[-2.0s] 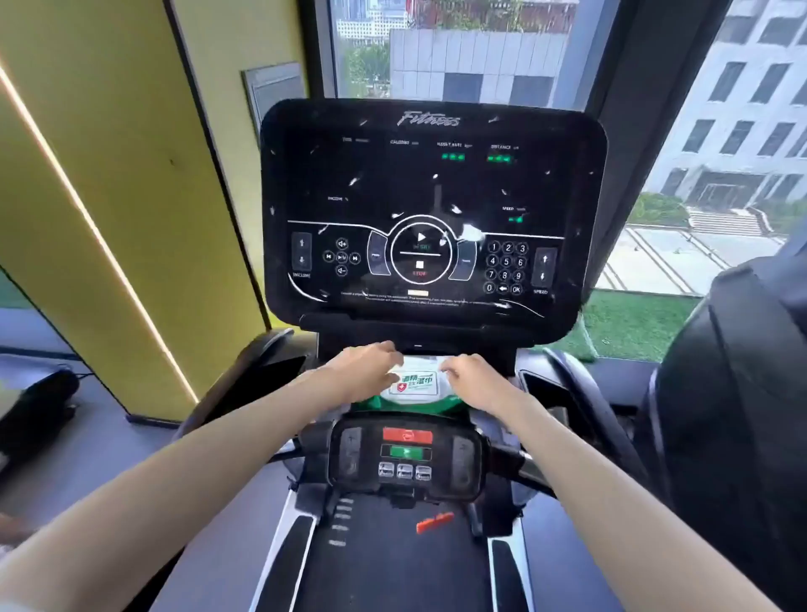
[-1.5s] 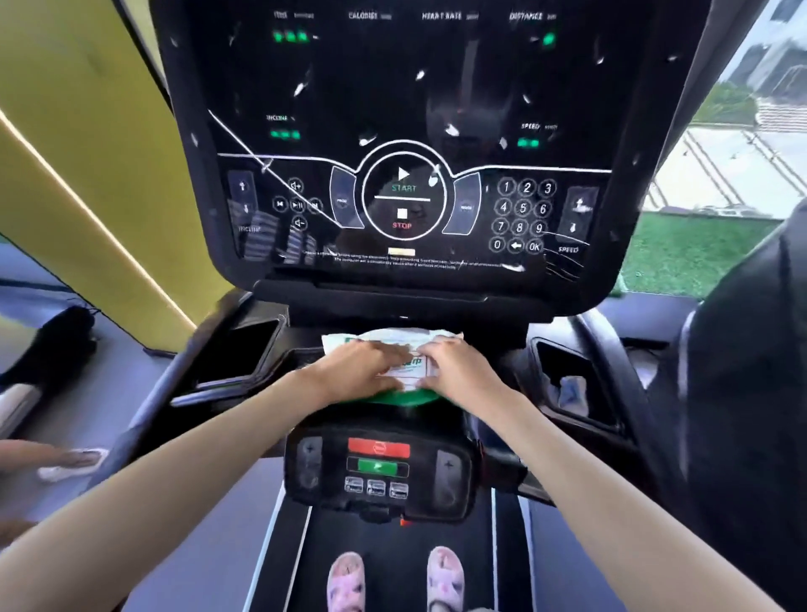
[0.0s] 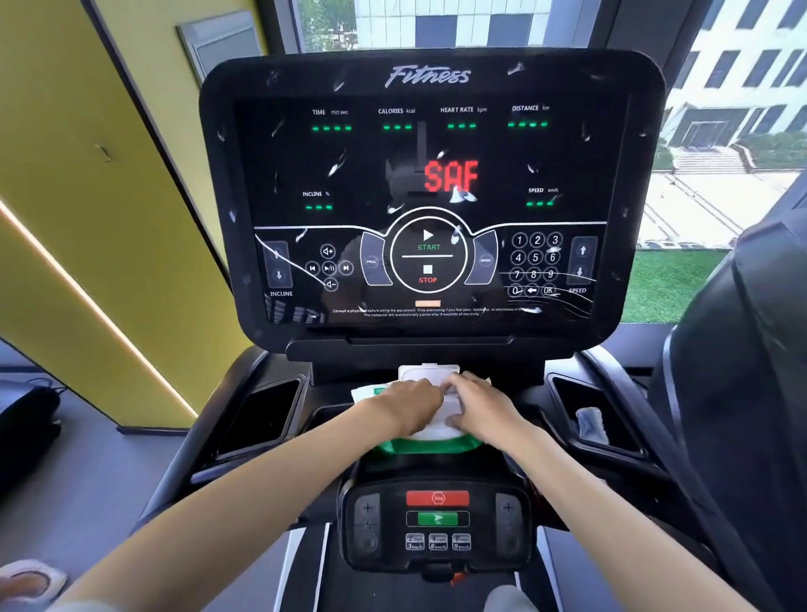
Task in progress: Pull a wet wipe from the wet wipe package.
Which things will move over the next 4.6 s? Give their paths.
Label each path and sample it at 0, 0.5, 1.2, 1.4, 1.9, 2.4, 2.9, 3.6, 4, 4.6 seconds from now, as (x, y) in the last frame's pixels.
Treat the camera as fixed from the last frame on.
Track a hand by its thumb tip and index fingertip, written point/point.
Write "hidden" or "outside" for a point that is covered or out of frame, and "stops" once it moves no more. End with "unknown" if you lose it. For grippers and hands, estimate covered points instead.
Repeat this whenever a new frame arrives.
green and white wet wipe package: (429, 420) (429, 419) (426, 423) (423, 422) (423, 425) (419, 422) (423, 418) (411, 411) (418, 414) (424, 417)
white wet wipe: hidden hidden (439, 400) (430, 400) (429, 396) (423, 376) (381, 361) (311, 422) (335, 444) (337, 448)
left hand: (419, 402)/(426, 396) (422, 393)/(432, 387) (425, 404)/(423, 402) (428, 402)/(429, 400) (419, 388)/(419, 391) (414, 361)/(413, 364) (389, 310)/(370, 331) (347, 390)/(366, 394) (367, 400)/(387, 383) (371, 415)/(379, 411)
right hand: (447, 419)/(440, 388) (449, 423)/(440, 389) (450, 404)/(440, 393) (446, 397)/(438, 391) (430, 409)/(432, 395) (428, 413)/(454, 414) (448, 407)/(455, 418) (427, 408)/(421, 388) (413, 422)/(413, 385) (428, 435)/(418, 393)

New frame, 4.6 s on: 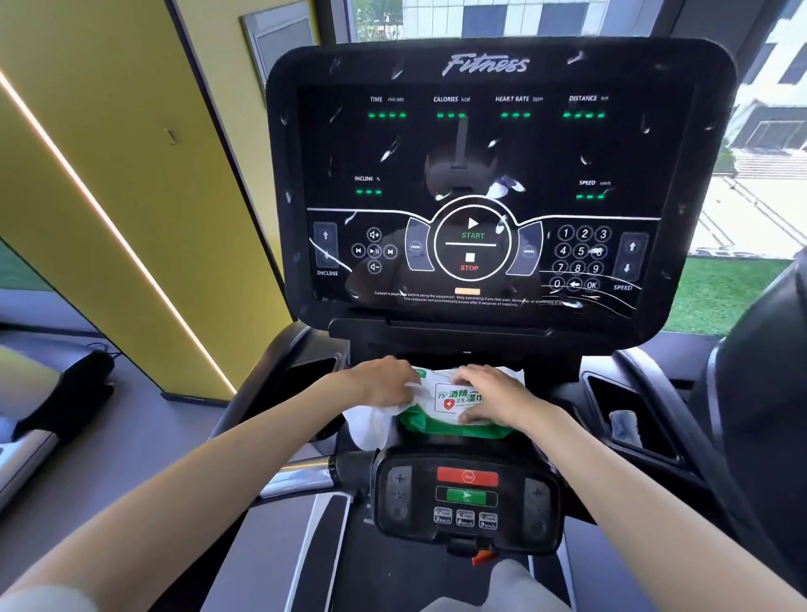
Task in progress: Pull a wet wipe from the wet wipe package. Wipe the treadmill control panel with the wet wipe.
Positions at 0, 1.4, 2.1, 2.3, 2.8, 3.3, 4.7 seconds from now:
white wet wipe: (371, 423) (440, 285) (447, 259) (447, 255) (463, 269) (458, 234) (442, 270)
left hand: (405, 395)/(412, 393) (380, 218)/(450, 252) (387, 245)/(414, 247) (367, 245)/(403, 247) (455, 247)/(453, 255) (456, 208)/(452, 207) (435, 257)/(438, 238)
right hand: (458, 419)/(451, 379) (458, 223)/(446, 231) (500, 245)/(477, 242) (526, 240)/(468, 238) (503, 244)/(477, 225) (554, 177)/(464, 221) (447, 250)/(440, 255)

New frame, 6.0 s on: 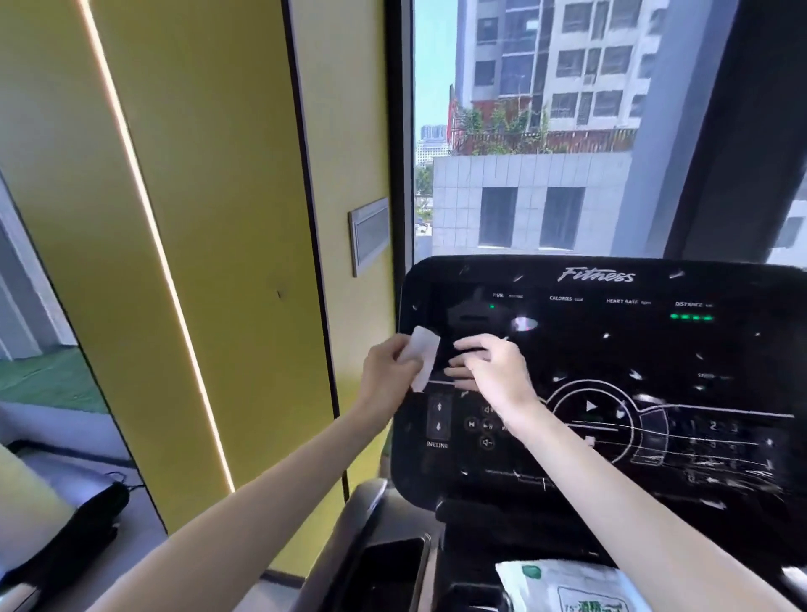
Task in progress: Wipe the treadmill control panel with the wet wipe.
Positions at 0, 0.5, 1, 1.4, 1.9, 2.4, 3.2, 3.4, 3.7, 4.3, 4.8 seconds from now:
white wet wipe: (421, 355) (433, 309) (440, 298) (431, 293) (438, 342) (428, 328) (408, 337) (421, 377) (423, 374) (413, 380) (418, 423)
left hand: (416, 357)/(425, 349) (413, 315)/(425, 311) (426, 303)/(434, 299) (416, 296)/(423, 295) (424, 345)/(433, 345) (415, 331)/(422, 329) (387, 341)/(400, 340) (388, 382)/(408, 382) (395, 376)/(411, 374) (400, 382)/(404, 381) (398, 419)/(414, 418)
right hand: (473, 360)/(453, 346) (496, 374)/(477, 325) (492, 340)/(473, 316) (493, 348)/(474, 315) (493, 338)/(471, 314) (497, 340)/(473, 311) (490, 368)/(466, 314) (469, 391)/(466, 354) (463, 395)/(468, 355) (480, 393)/(467, 354) (489, 393)/(468, 355)

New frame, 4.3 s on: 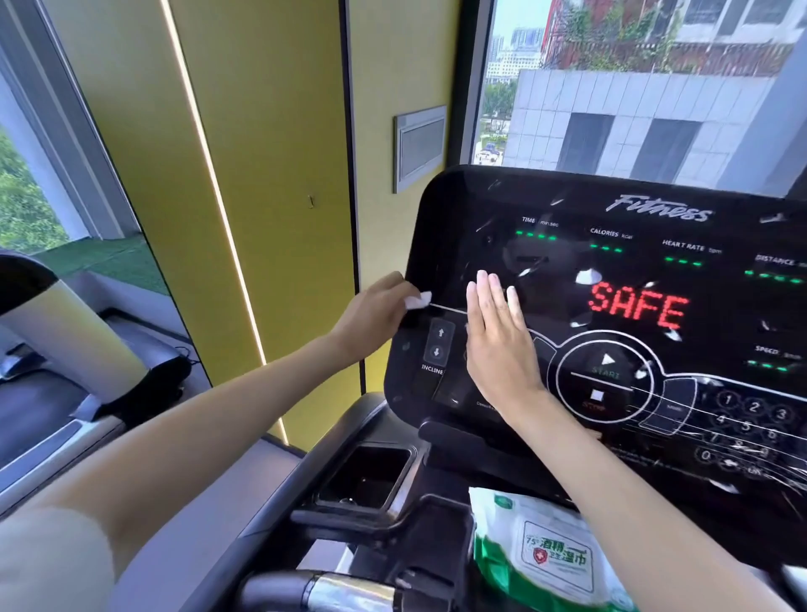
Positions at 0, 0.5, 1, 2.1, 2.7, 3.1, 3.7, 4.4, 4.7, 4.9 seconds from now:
white wet wipe: (417, 300) (415, 344) (418, 324) (397, 333) (415, 369) (411, 383) (407, 390) (421, 409) (414, 400) (400, 372)
left hand: (402, 299)/(408, 300) (396, 336)/(413, 338) (396, 327)/(412, 324) (379, 337)/(392, 335) (387, 367)/(409, 364) (385, 382)/(402, 381) (389, 396)/(400, 392) (400, 419)/(418, 408) (393, 413)/(409, 401) (388, 386)/(399, 378)
right hand: (486, 325)/(480, 281) (494, 325)/(481, 283) (485, 391)/(465, 343) (485, 403)/(469, 353) (469, 426)/(459, 383) stops

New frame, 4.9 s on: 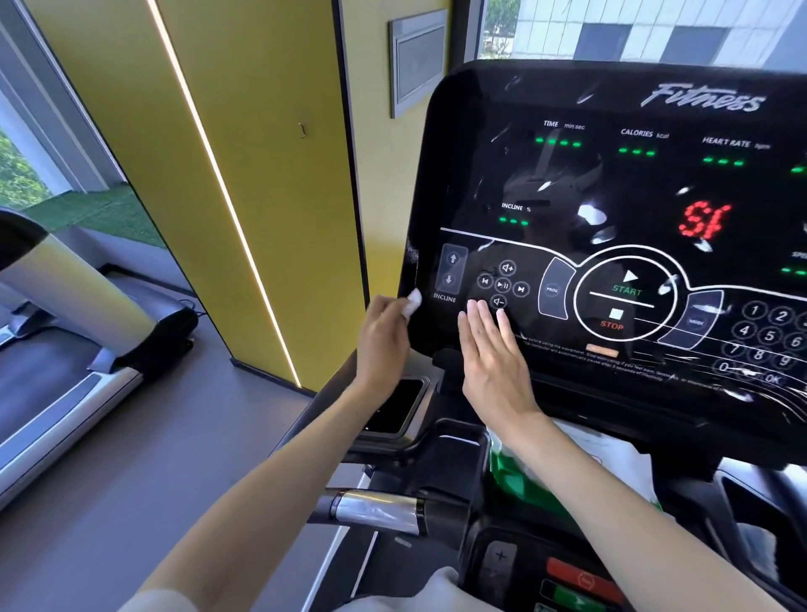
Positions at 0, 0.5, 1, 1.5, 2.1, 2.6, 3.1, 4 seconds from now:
white wet wipe: (411, 303) (412, 256) (448, 87) (501, 70) (503, 56) (544, 61) (628, 75) (674, 60)
left hand: (399, 317)/(410, 309) (401, 273)/(411, 269) (443, 93)/(447, 99) (487, 99)/(503, 63) (494, 82)/(506, 59) (526, 80)/(535, 61) (609, 86)/(623, 68) (663, 68)/(660, 66)
right hand: (486, 347)/(472, 312) (481, 341)/(472, 308) (570, 220)/(565, 162) (619, 193)/(606, 132) (621, 179)/(604, 128) (616, 199)/(604, 131) (651, 194)/(650, 113) (658, 193)/(655, 115)

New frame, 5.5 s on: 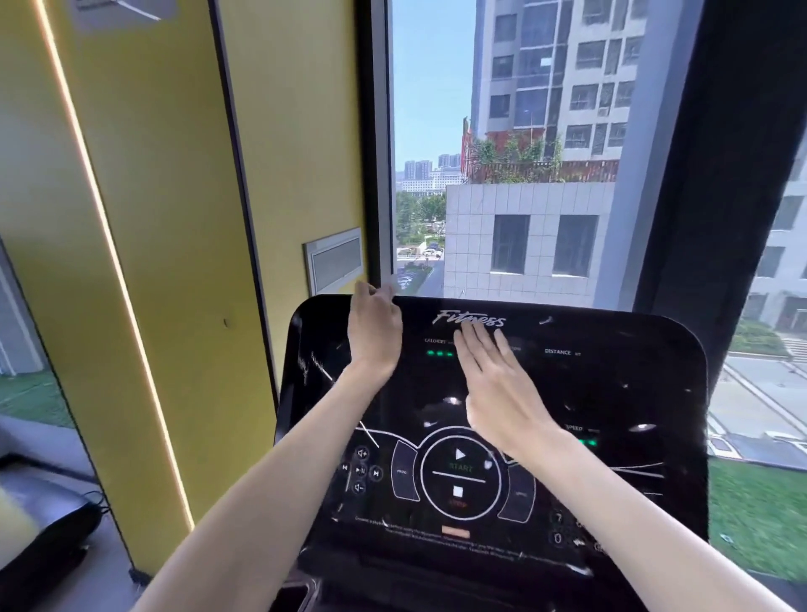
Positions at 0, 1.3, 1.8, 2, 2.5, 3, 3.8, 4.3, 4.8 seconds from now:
white wet wipe: (387, 288) (436, 289) (505, 298) (491, 296) (483, 289) (566, 307) (564, 296) (567, 291) (599, 286)
left hand: (381, 303)/(388, 286) (429, 308)/(437, 285) (492, 314)/(505, 288) (485, 313)/(489, 296) (482, 303)/(486, 296) (546, 324)/(563, 297) (558, 314)/(564, 297) (566, 312)/(573, 290) (594, 303)/(607, 283)
right hand: (483, 387)/(468, 331) (613, 391)/(582, 320) (601, 414)/(574, 348) (596, 414)/(573, 348) (600, 407)/(575, 347) (603, 413)/(575, 350) (678, 419)/(654, 345) (682, 424)/(651, 354) (673, 433)/(645, 362)

